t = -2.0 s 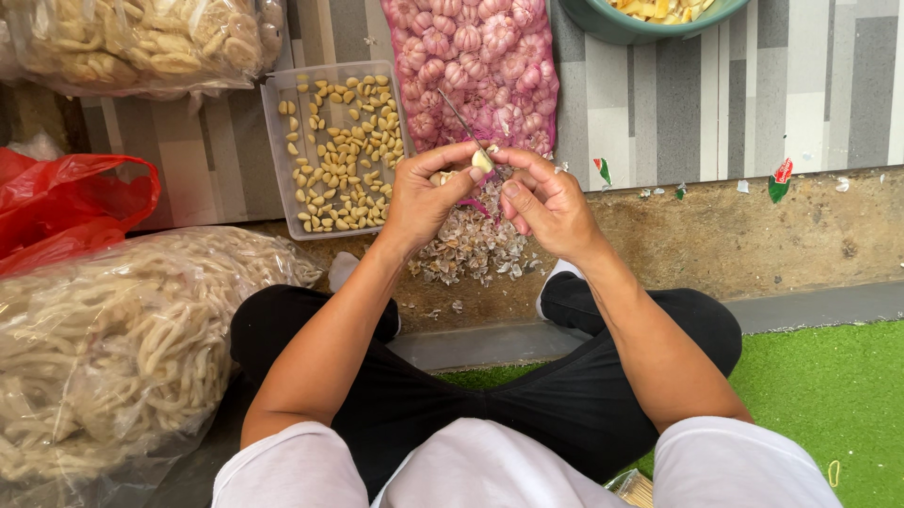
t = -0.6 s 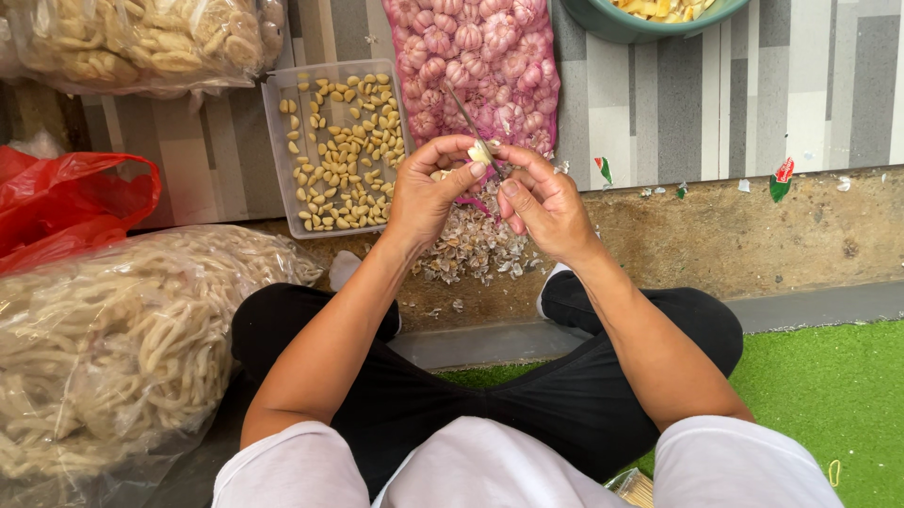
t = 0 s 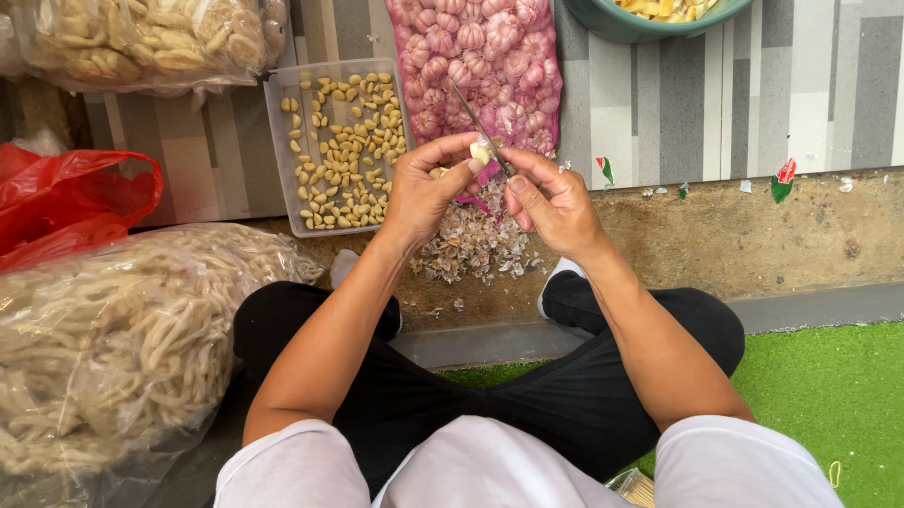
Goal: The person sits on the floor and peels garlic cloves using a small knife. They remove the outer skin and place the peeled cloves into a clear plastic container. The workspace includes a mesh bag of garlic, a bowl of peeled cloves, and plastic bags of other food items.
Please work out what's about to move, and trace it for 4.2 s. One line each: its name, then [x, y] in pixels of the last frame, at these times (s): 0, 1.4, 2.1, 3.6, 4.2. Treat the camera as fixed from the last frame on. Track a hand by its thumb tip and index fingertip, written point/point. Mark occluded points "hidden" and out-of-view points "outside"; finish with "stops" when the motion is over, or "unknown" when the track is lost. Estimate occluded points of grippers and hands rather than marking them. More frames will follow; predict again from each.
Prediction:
small knife with pale handle: [497, 155] [514, 216] [513, 169] [487, 169] [487, 165]
garlic clove: hidden [402, 125] hidden [481, 153] [477, 166]
handful of garlic cloves: [439, 172] [393, 142] hidden hidden [451, 178]
left hand: [477, 165]/[479, 139] [395, 120]/[404, 93] [455, 134]/[469, 139] [475, 157]/[471, 156] [481, 168]/[473, 169]
right hand: [512, 185]/[498, 153] [535, 218]/[516, 215] [526, 180]/[511, 176] [495, 192]/[495, 144] [496, 190]/[492, 161]

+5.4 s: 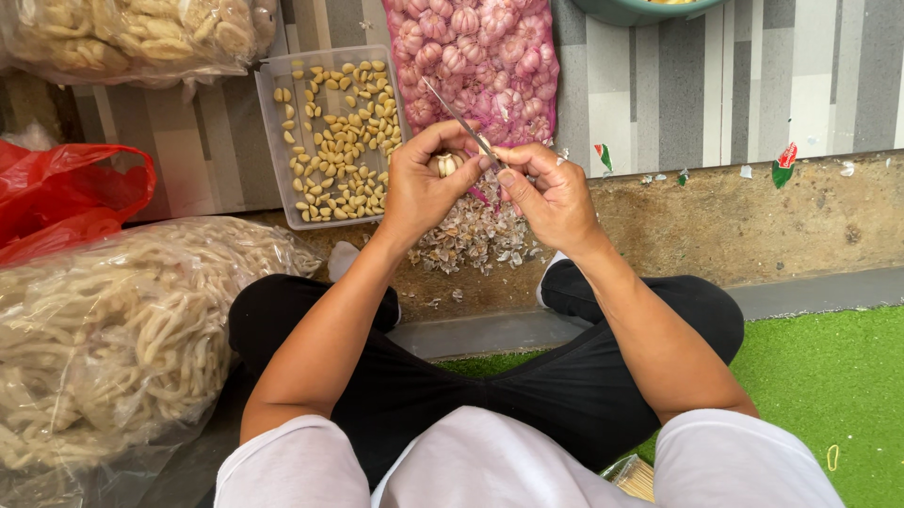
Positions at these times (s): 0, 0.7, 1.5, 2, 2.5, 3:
small knife with pale handle: [489, 150] [489, 150] [491, 144] [504, 139] [508, 198] [507, 175]
garlic clove: [483, 147] [480, 143] [482, 144] [466, 139] hidden hidden
handful of garlic cloves: [446, 164] [442, 164] [447, 166] [432, 161] [368, 119] [387, 120]
left hand: [483, 161]/[475, 127] [478, 156]/[476, 127] [483, 161]/[482, 127] [463, 146]/[469, 114] [370, 96]/[371, 67] [419, 111]/[419, 97]
right hand: [501, 177]/[493, 155] [504, 177]/[495, 141] [504, 176]/[494, 146] [514, 165]/[504, 137] [505, 200]/[486, 186] [527, 183]/[520, 181]

